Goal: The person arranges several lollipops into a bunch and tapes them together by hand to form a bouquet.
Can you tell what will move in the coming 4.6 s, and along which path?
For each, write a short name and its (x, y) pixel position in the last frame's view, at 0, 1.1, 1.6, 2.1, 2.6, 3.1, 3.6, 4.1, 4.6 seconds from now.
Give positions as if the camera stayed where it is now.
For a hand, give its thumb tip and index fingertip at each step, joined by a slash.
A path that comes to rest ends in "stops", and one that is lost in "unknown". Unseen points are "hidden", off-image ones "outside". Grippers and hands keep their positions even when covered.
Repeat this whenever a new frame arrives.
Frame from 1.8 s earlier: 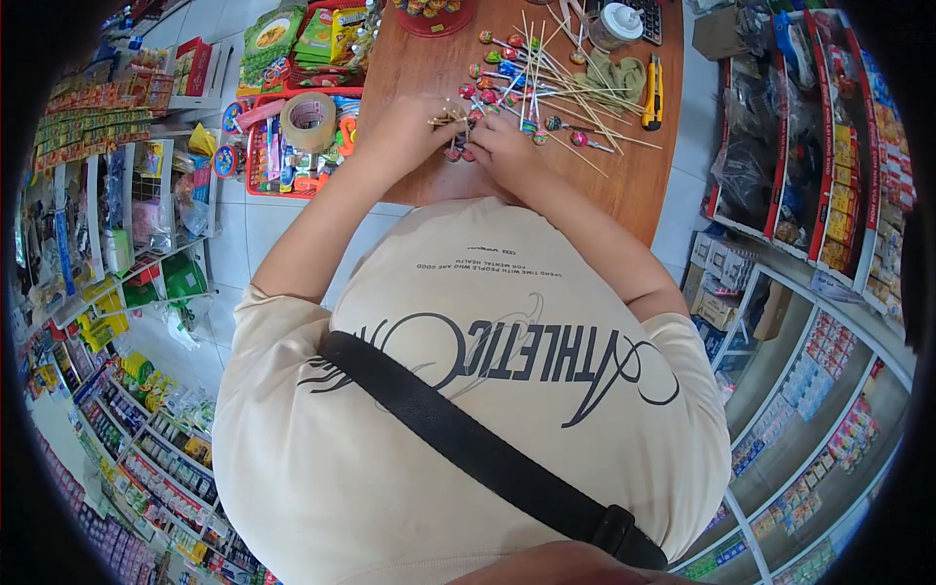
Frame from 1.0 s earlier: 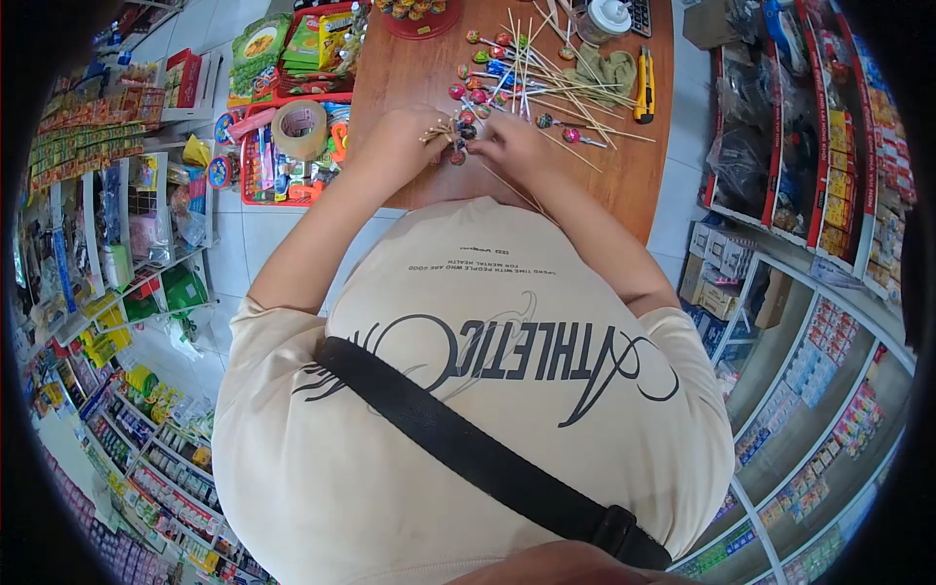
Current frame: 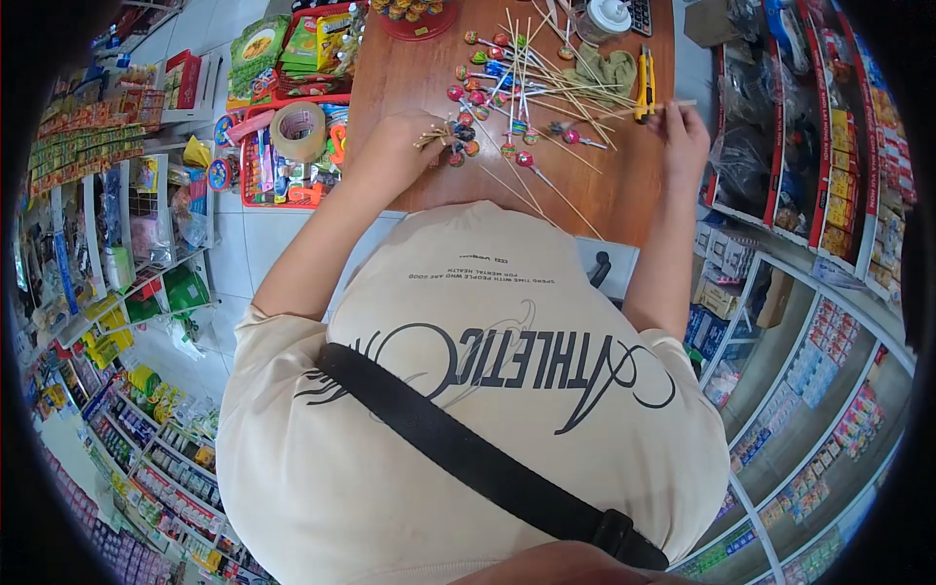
left hand: (447, 143)/(445, 138) (447, 141)/(446, 125) (445, 137)/(448, 118) (444, 135)/(446, 123) (445, 133)/(447, 122) (451, 140)/(453, 129) (443, 142)/(436, 109) (457, 162)/(437, 141) (453, 166)/(437, 130)
right hand: (671, 104)/(663, 102) (457, 128)/(453, 119) (454, 136)/(454, 129) (466, 143)/(453, 120) (457, 140)/(443, 125) (429, 152)/(420, 135) (424, 148)/(414, 149) (429, 131)/(436, 140) (430, 120)/(438, 135)

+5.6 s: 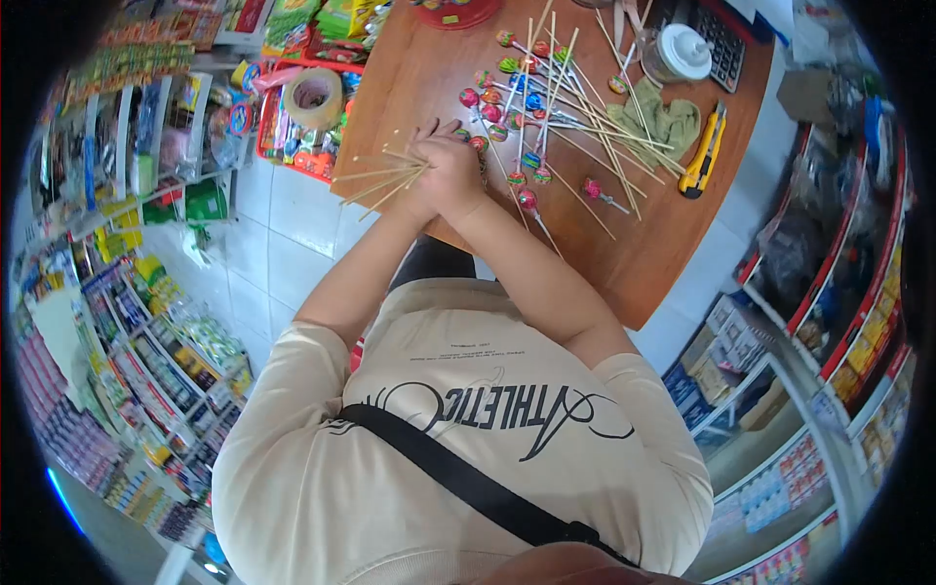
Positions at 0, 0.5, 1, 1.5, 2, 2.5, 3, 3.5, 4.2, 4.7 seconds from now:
bunch of lollipops on wooden skewers: (431, 164) (426, 164) (436, 163) (438, 163) (433, 168) (408, 171) (416, 174) (418, 171) (437, 167) (439, 166)
red-orange lollipop on a wooden skewer: (513, 44) (513, 44) (513, 44) (452, 61) (374, 92) hidden hidden hidden hidden hidden
left hand: (467, 162)/(465, 137) (441, 166)/(446, 132) (478, 95)/(485, 73) (537, 67)/(522, 68) (350, 95)/(349, 92) (369, 173)/(366, 161) (387, 172)/(388, 156) (389, 173)/(391, 156) (409, 171)/(411, 146) (428, 180)/(427, 154)
right hand: (413, 154)/(415, 150) (408, 162)/(411, 155) (402, 160)/(417, 164) (396, 165)/(408, 164) (409, 163)/(405, 152) (393, 162)/(412, 134) (401, 165)/(406, 147) (400, 169)/(401, 147) (407, 159)/(405, 143) (398, 163)/(413, 162)

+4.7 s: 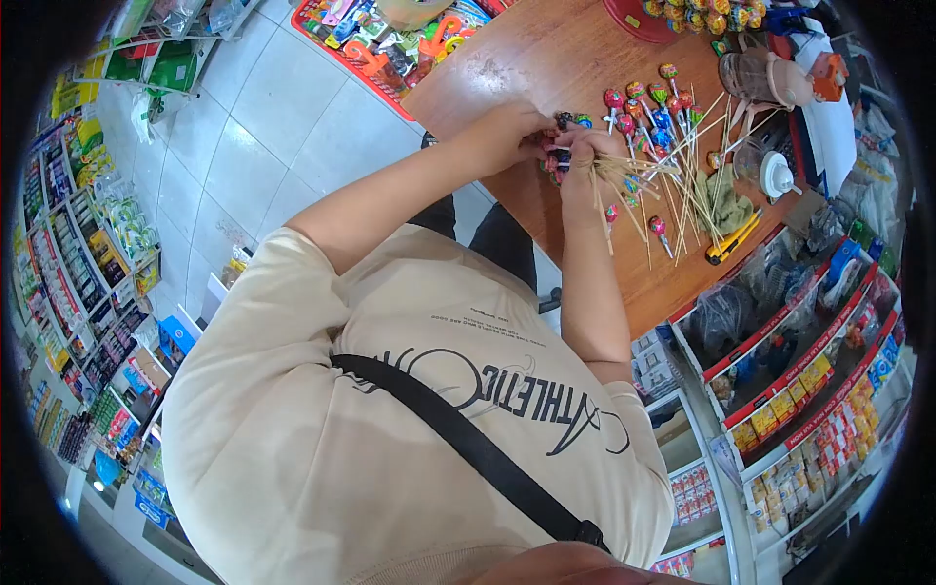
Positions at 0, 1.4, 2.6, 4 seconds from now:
green lollipop on a wooden skewer: (663, 102) (666, 99) (545, 121) hidden
left hand: (539, 152)/(553, 128) (651, 98)/(683, 85) (525, 132)/(539, 116) (568, 125)/(583, 120)
right hand: (576, 139)/(575, 142) (560, 153)/(569, 156) (562, 140)/(583, 107) (573, 144)/(606, 110)

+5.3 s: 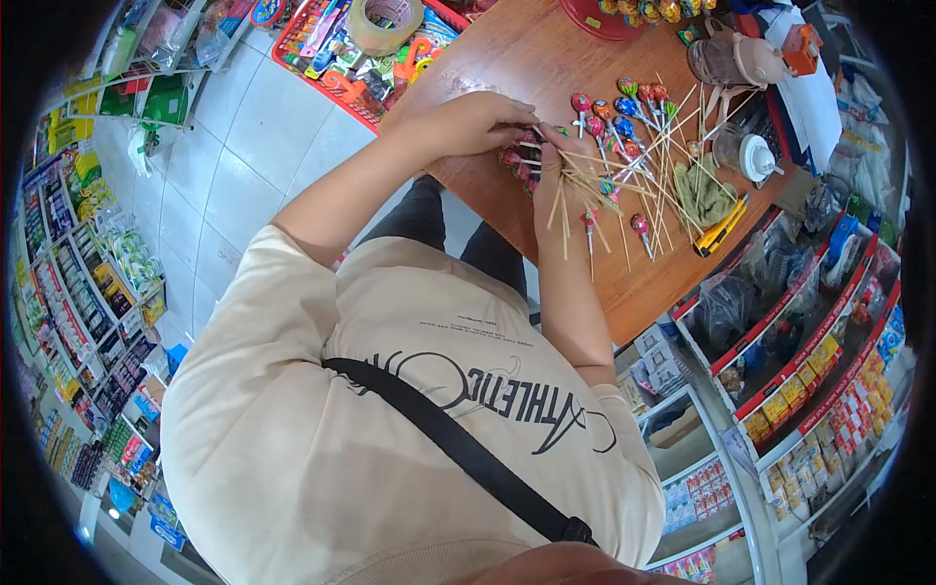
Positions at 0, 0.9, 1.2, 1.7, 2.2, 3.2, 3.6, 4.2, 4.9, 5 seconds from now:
bunch of lollipops on wooden skewers: (550, 158) (559, 174) (552, 168) (552, 164) (562, 149) (549, 140) (502, 79) (551, 136) stops
left hand: (517, 135)/(533, 120) (561, 200)/(614, 150) (536, 210)/(570, 126) (541, 190)/(567, 165) (560, 181)/(577, 152) (572, 134)/(567, 135) (506, 30)/(515, 54) (560, 140)/(557, 135) (556, 150)/(549, 144) (558, 150)/(549, 145)
right hand: (545, 140)/(542, 127) (553, 147)/(541, 143) (531, 146)/(540, 150) (526, 149)/(536, 138) (523, 140)/(553, 113) (581, 85)/(564, 85) (677, 161)/(656, 141) (579, 260)/(586, 252) (617, 178)/(623, 182) (615, 177)/(621, 180)

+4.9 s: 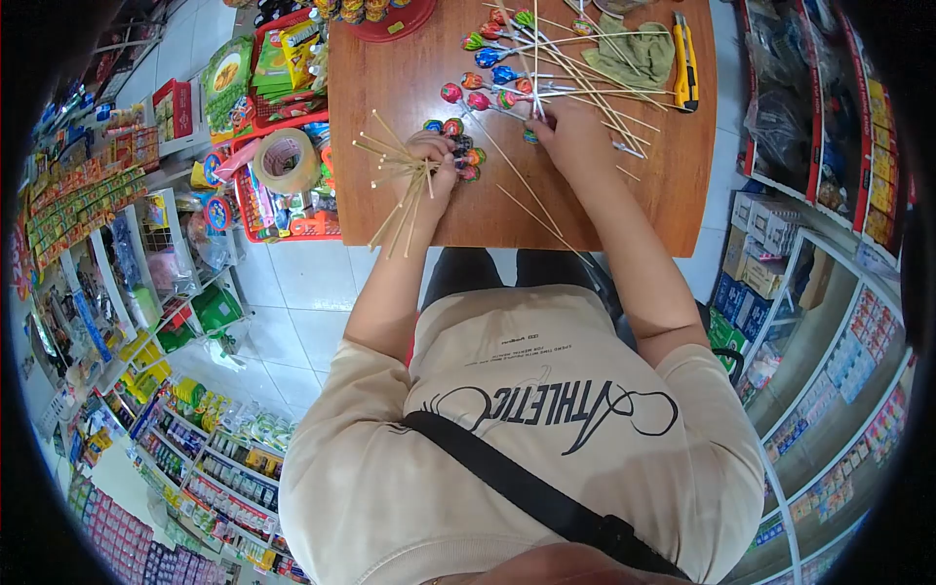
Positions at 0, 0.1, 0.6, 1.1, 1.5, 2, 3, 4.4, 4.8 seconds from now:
bunch of lollipops on wooden skewers: (434, 158) (434, 158) (431, 159) (429, 157) (435, 157) (435, 163) (422, 174) (432, 175) (424, 170)
green and blue lollipop on a wooden skewer: (535, 114) (536, 113) (477, 123) hidden hidden hidden hidden hidden hidden
left hand: (452, 157)/(439, 160) (453, 156)/(440, 161) (451, 154)/(441, 160) (452, 156)/(454, 130) (456, 156)/(455, 140) (458, 153)/(449, 152) (456, 163)/(452, 149) (460, 169)/(453, 159) (452, 161)/(448, 148)
right hand: (535, 122)/(546, 118) (533, 122)/(544, 118) (477, 130)/(487, 125) (467, 147)/(465, 134) (469, 149)/(467, 131) (476, 164)/(463, 135) (416, 202)/(393, 171) (406, 246)/(408, 204) (378, 232)/(398, 198)

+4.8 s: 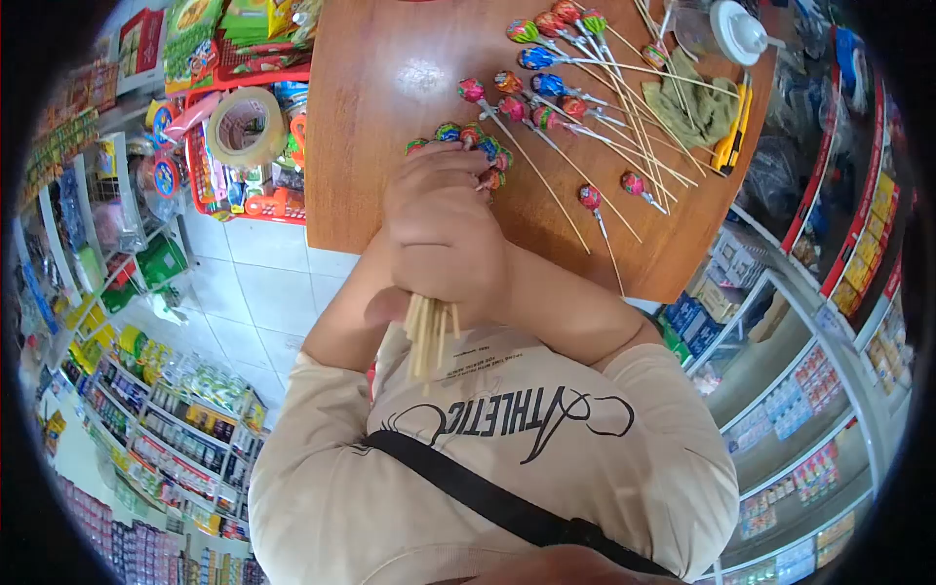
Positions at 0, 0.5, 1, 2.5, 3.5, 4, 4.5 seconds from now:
bunch of lollipops on wooden skewers: (446, 219) (446, 219) (455, 191) (455, 180) (448, 159) stops
pink lollipop on a wooden skewer: (598, 216) (598, 216) hidden hidden (617, 209) (607, 211) (593, 187)
left hand: (476, 200)/(475, 182) (477, 189)/(478, 176) (488, 171)/(485, 165) (474, 163)/(483, 158) (468, 155)/(480, 150) stops
right hand: (382, 311)/(414, 271) (379, 312)/(411, 250) (522, 181)/(519, 154) (570, 194)/(571, 174) (636, 253)/(637, 238) (667, 256)/(669, 245) (643, 240)/(645, 231)

